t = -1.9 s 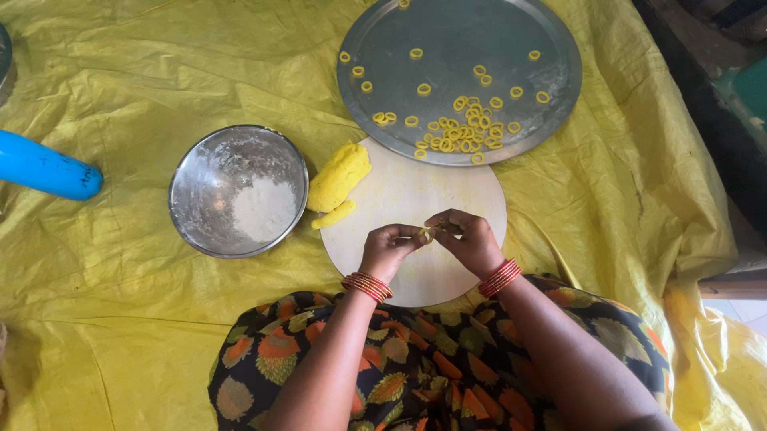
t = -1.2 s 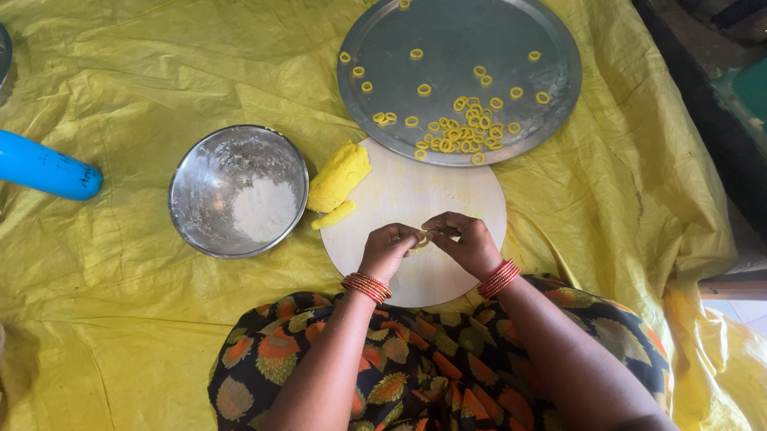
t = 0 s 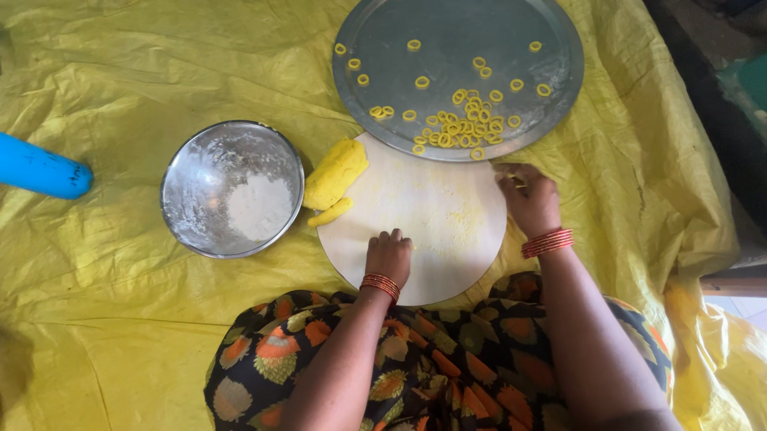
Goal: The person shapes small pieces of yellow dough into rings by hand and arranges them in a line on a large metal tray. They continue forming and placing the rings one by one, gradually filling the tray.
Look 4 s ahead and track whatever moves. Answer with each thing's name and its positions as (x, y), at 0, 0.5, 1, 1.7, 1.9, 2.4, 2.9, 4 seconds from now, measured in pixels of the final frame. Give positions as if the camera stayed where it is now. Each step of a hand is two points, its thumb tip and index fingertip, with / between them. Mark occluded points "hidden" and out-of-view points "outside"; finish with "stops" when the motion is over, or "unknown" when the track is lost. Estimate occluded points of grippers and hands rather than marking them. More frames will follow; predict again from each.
yellow dough ring: (417, 241) (414, 247) (418, 214) (433, 216) (433, 218) (434, 226) (435, 231) (428, 227)
left hand: (400, 251)/(402, 252) (404, 247)/(406, 246) (411, 219)/(411, 214) (415, 217)/(414, 211) (422, 220)/(423, 212) (427, 230)/(429, 227) (426, 234)/(428, 231) (418, 216)/(423, 227)
right hand: (501, 179)/(500, 169) (455, 215)/(455, 207) (432, 235)/(433, 215) (446, 214)/(438, 199) (443, 217)/(441, 204) (439, 224)/(433, 217) (444, 229)/(437, 218) (434, 232)/(434, 213)

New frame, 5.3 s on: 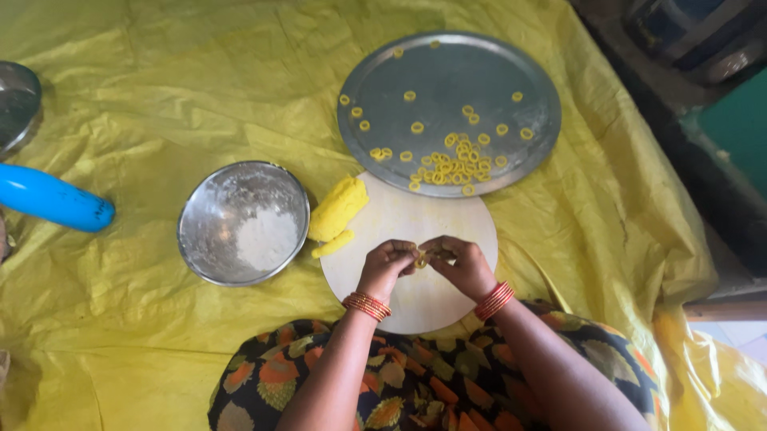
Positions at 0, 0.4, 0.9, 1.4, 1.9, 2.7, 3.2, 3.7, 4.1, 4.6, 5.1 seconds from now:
large round metal tray: (448, 114) (448, 114) (448, 114) (448, 114) (448, 114) (456, 108) (462, 115) (449, 161) (437, 307) (445, 320) (474, 361)
yellow dough ring: (421, 260) (430, 253) (433, 258) (437, 263) (499, 159) (509, 158) stops
left hand: (413, 253)/(413, 251) (424, 245)/(424, 243) (427, 252)/(430, 245) (431, 256)/(422, 236) (412, 261)/(404, 238) (411, 265)/(404, 246) (412, 266)/(408, 251) (349, 262)/(362, 256) (371, 332)/(381, 327) (374, 375)/(383, 366) (359, 373)/(373, 363)
right hand: (428, 261)/(423, 248) (439, 255)/(437, 245) (442, 258)/(440, 248) (438, 264)/(438, 254) (498, 166)/(501, 156) (530, 158)/(513, 163) (518, 161)/(509, 156) (541, 236)/(527, 225) outside/(586, 380) outside outside

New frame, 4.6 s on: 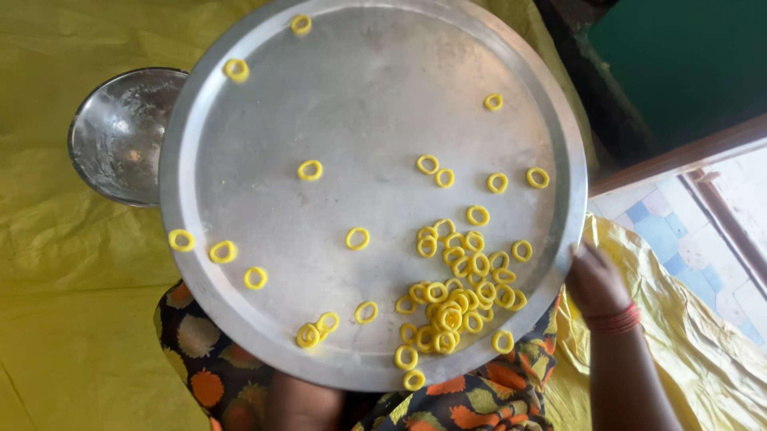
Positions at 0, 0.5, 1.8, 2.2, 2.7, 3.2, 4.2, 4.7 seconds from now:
large round metal tray: (374, 189) (404, 214) (398, 204) (406, 204) (415, 197) (415, 195) stops
yellow dough ring: (357, 238) (357, 238) (357, 238) (357, 238) (337, 279) (289, 284) stops
yellow dough ring: (255, 278) (255, 278) (255, 278) (255, 278) (255, 278) (261, 288) (253, 298) (253, 298)
yellow dough ring: (181, 239) (181, 239) (181, 239) (181, 239) (181, 239) (181, 239) (227, 236) (228, 257)
left hand: (315, 264)/(322, 262) (301, 259)/(312, 257) (110, 171)/(185, 173) (121, 189)/(155, 172) (112, 189)/(172, 173) (113, 185)/(173, 169) (104, 196)/(170, 171) (100, 194)/(171, 167)
right hand: (568, 250)/(549, 240) (602, 235)/(591, 235) (604, 240)/(614, 239) (414, 257)/(404, 241) (338, 276)/(329, 268) (264, 271)/(252, 262) (228, 230)/(225, 218) (256, 243)/(227, 235)

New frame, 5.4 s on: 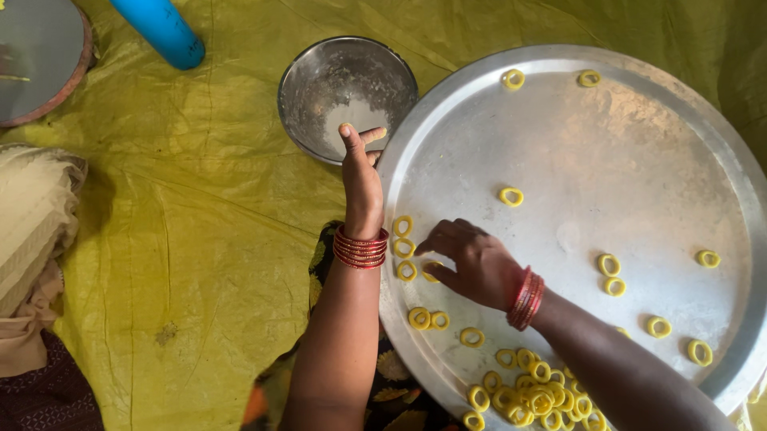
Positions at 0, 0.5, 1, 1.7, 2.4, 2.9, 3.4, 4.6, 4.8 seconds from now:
yellow dough ring: (431, 273) (416, 294) stops
yellow dough ring: (511, 196) (511, 196) (514, 199) (405, 209) stops
right hand: (425, 268)/(419, 251) (432, 299)/(421, 280) (513, 214)/(513, 182) (412, 217)/(403, 195) (418, 213)/(410, 199) (422, 214)/(411, 198) (433, 241)/(429, 227) (439, 338)/(435, 320) (439, 335)/(429, 322)

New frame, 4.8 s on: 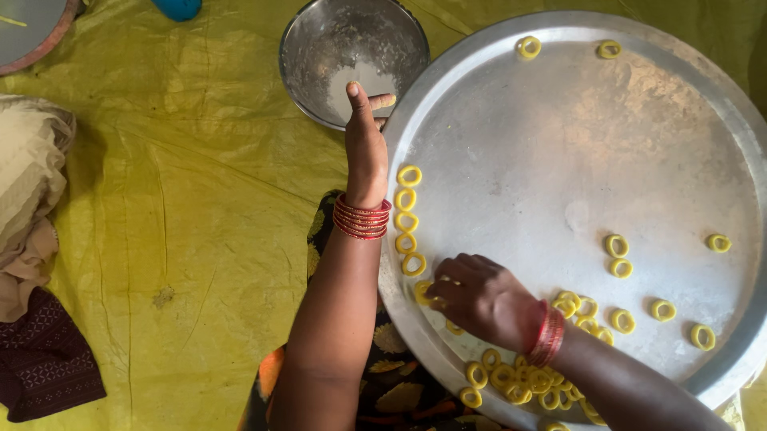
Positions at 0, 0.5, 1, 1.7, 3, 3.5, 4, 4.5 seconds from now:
yellow dough ring: (425, 292) (445, 284) (456, 276) (430, 306) stops
yellow dough ring: (438, 296) (438, 296) (438, 296) (461, 305) (441, 325) stops
yellow dough ring: (454, 326) (454, 326) (454, 326) (454, 326) (474, 314) (459, 343) stops
right hand: (436, 309)/(427, 296) (436, 307)/(437, 291) (459, 273)/(451, 255) (451, 310)/(447, 296) (466, 315)/(464, 306) (474, 345)/(459, 328) (477, 354)/(466, 338) (483, 369)/(478, 352)

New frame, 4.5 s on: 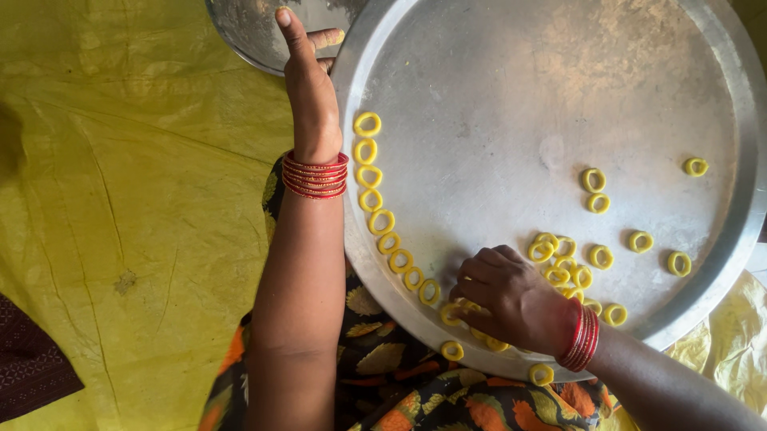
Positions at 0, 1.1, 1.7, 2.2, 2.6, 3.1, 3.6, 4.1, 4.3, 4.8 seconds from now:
yellow dough ring: (452, 350) (452, 350) (469, 301) (452, 262) (434, 272) stops
yellow dough ring: hidden hidden hidden (485, 289) (485, 289) (485, 289) (457, 288) stops
left hand: (278, 24)/(341, 33) (274, 21)/(339, 42) (282, 31)/(313, 10) (284, 28)/(301, 4) (281, 27)/(345, 42) (278, 27)/(320, 14) (283, 30)/(343, 34) (281, 27)/(344, 38) stops
right hand: (459, 317)/(453, 300) (450, 333)/(452, 314) (454, 304)/(459, 299) (466, 274)/(466, 256) (446, 276)/(438, 262) (495, 294)/(481, 270) (456, 289)/(455, 276) (463, 286)/(454, 273) (478, 291)/(476, 280) (490, 299)/(484, 280)

